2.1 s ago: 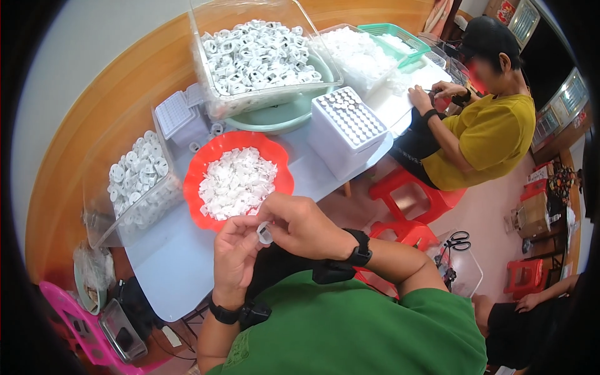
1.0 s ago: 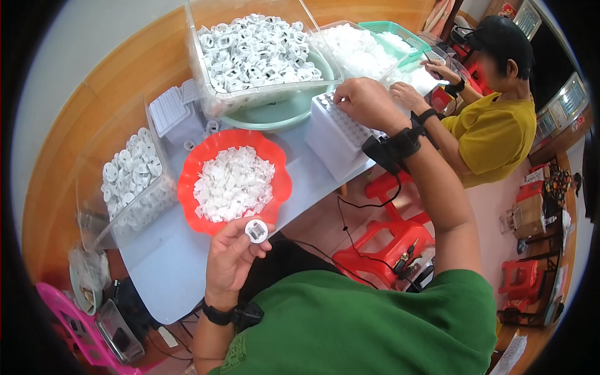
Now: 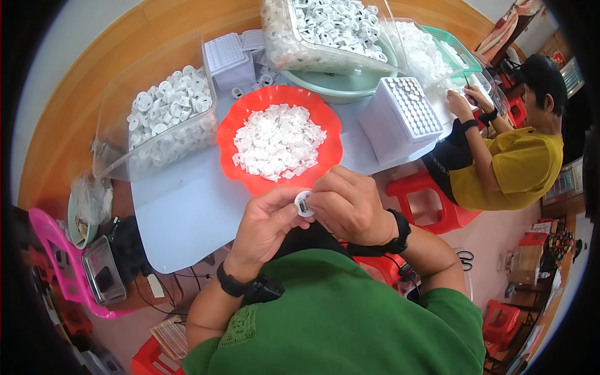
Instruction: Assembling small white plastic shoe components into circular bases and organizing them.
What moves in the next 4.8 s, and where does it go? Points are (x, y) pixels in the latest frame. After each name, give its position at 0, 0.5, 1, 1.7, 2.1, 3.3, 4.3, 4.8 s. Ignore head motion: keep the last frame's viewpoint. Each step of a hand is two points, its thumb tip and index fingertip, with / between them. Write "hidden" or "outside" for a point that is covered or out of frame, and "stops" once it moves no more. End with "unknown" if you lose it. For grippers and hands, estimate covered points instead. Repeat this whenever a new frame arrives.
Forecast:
white round plastic base: (304, 203) (306, 204) (296, 195) (296, 193) (295, 199) (311, 213) (311, 205) (310, 201)
silver button battery: (307, 203) (306, 206) (296, 198) (297, 195) (296, 201) hidden hidden hidden
left hand: (295, 206)/(307, 191) (294, 203)/(308, 192) (281, 193)/(296, 186) (282, 192)/(297, 184) (281, 200)/(297, 188) (306, 214)/(314, 198) (304, 208)/(313, 195) (302, 201)/(314, 192)
right hand: (319, 207)/(322, 200) (341, 198)/(343, 190) (423, 104)/(419, 103) (398, 86)/(399, 86) (402, 96)/(405, 92) (323, 211)/(324, 205) (324, 212)/(324, 205) (325, 207)/(328, 201)

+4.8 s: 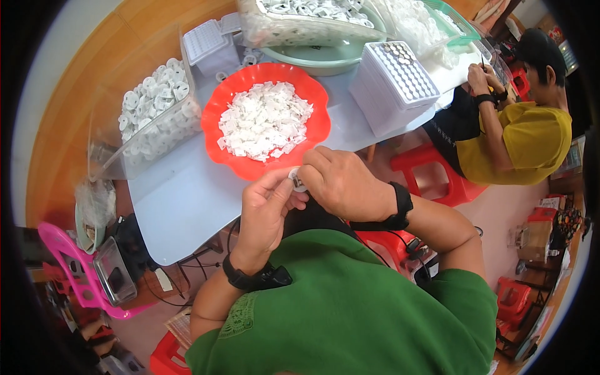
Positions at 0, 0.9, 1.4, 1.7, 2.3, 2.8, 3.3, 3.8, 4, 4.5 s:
white round plastic base: (297, 179) (304, 184) (299, 188) (302, 194) (261, 185) (220, 190) (241, 182) (264, 184) stops
small white plastic cover: hidden hidden hidden hidden hidden hidden (264, 146) (264, 185) (269, 187) (269, 188)
left hand: (289, 180)/(302, 170) (294, 185)/(307, 173) (296, 194)/(302, 177) (310, 203)/(312, 182) (249, 189)/(259, 174) (208, 193)/(216, 175) (226, 185)/(240, 168) (251, 188)/(262, 169) (257, 189)/(268, 171) (257, 189)/(270, 171)
right hand: (314, 185)/(315, 178) (309, 185)/(313, 174) (311, 199)/(313, 192) (318, 203)/(316, 197) (295, 155)/(294, 149) (267, 133)/(263, 131) (267, 144)/(266, 142) (279, 181)/(273, 178) (285, 185)/(277, 182) (284, 186)/(279, 182)

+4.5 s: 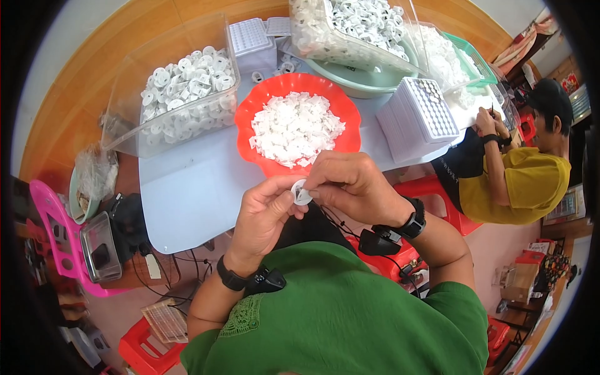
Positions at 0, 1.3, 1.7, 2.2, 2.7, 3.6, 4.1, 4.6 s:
white round plastic base: (302, 192) (295, 196) (297, 187) (208, 115) hidden hidden hidden hidden
white round plastic base: hidden hidden hidden hidden hidden (378, 7) (334, 197) (314, 192)
left hand: (290, 193)/(303, 179) (295, 200)/(302, 185) (292, 191)/(299, 169) (199, 115)/(210, 106) (231, 138)/(247, 131) (264, 178)/(278, 171) (318, 177)/(336, 178) (300, 180)/(315, 181)
right hand: (318, 195)/(315, 190) (306, 199)/(312, 196) (306, 187)/(313, 191) (341, 171)/(344, 170) (374, 28)/(374, 34) (381, 5)/(378, 12) (351, 187)/(351, 182) (429, 146)/(428, 140)

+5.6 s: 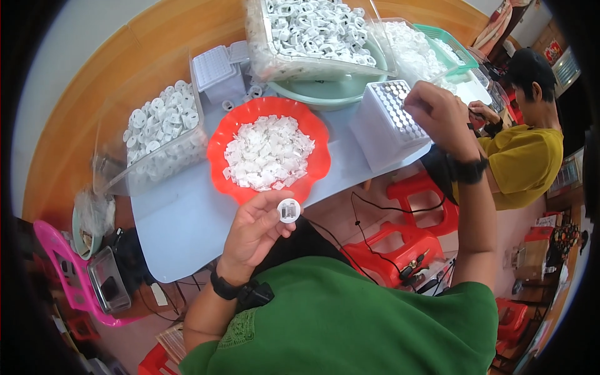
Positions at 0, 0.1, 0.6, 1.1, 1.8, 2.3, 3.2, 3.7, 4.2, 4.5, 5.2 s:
white round plastic base: (289, 210) (289, 210) (295, 218) (295, 220) (305, 227) (249, 209) (289, 212) (291, 218) stops
silver button battery: hidden hidden hidden hidden hidden hidden (317, 206) (292, 217) (294, 221) (295, 222) hidden
left hand: (275, 211)/(288, 195) (277, 212)/(289, 196) (288, 221)/(294, 205) (288, 224)/(295, 208) (301, 230)/(307, 214) (239, 211)/(246, 193) (277, 216)/(284, 200) (286, 222)/(290, 208) (290, 226)/(295, 213) (292, 226)/(296, 213) (284, 220)/(291, 208)
right hand: (411, 112)/(412, 109) (390, 146)/(391, 138) (308, 218)/(315, 217) (309, 224)/(320, 225) (311, 227)/(319, 218) (415, 97)/(415, 97) (332, 203)/(335, 201) (304, 220)/(305, 218) (302, 222)/(310, 218) (300, 223)/(305, 217) (297, 220)/(303, 220)

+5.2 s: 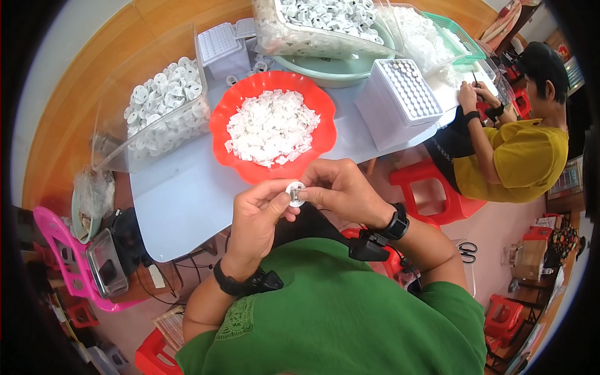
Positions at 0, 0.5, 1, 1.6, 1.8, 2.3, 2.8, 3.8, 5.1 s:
white round plastic base: (295, 193) (296, 190) (250, 199) (238, 197) (242, 193) (256, 195) (261, 201) (269, 202) (284, 207)
left hand: (287, 194)/(295, 182) (288, 190)/(296, 179) (240, 200)/(247, 183) (227, 198)/(237, 185) (241, 202)/(242, 186) (264, 208)/(256, 188) (269, 213)/(262, 191) (255, 202)/(274, 191) (292, 217)/(288, 204)
right hand: (301, 194)/(307, 194) (298, 191)/(305, 190) (286, 149)/(286, 144) (251, 196)/(245, 193) (256, 204)/(256, 201) (277, 200)/(266, 195) (282, 207)/(274, 205) (292, 188)/(291, 188) (299, 210)/(295, 210)

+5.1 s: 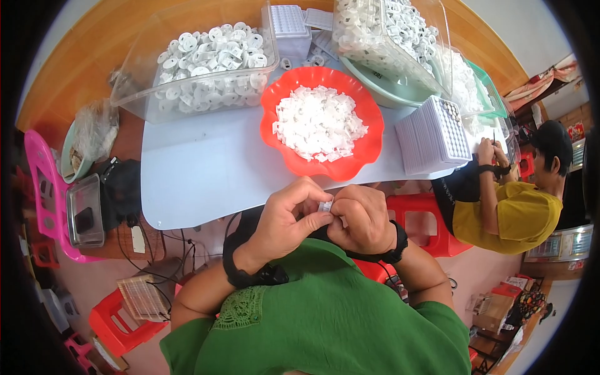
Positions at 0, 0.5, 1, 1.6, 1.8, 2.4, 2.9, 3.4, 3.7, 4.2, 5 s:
white round plastic base: (325, 205) (327, 203) (333, 208) (330, 205) (330, 202) (339, 197) (343, 210) (344, 207) (343, 201) (334, 197) (336, 205)
left hand: (330, 216)/(330, 203) (333, 214)/(330, 191) (337, 217)/(337, 202) (325, 201)/(330, 188) (317, 194)/(328, 188) (333, 206)/(339, 186) (341, 223)/(346, 204) (344, 217)/(349, 200) (344, 210)/(348, 194) (325, 191)/(341, 186) (333, 201)/(343, 193)
right hand: (338, 211)/(340, 211) (336, 214)/(341, 210) (342, 214)/(346, 213) (343, 208)/(348, 200) (344, 203)/(346, 194) (343, 208)/(351, 202) (350, 216)/(354, 214) (351, 215)/(357, 214) (351, 206)/(358, 204) (347, 197)/(350, 190) (345, 205)/(345, 201)

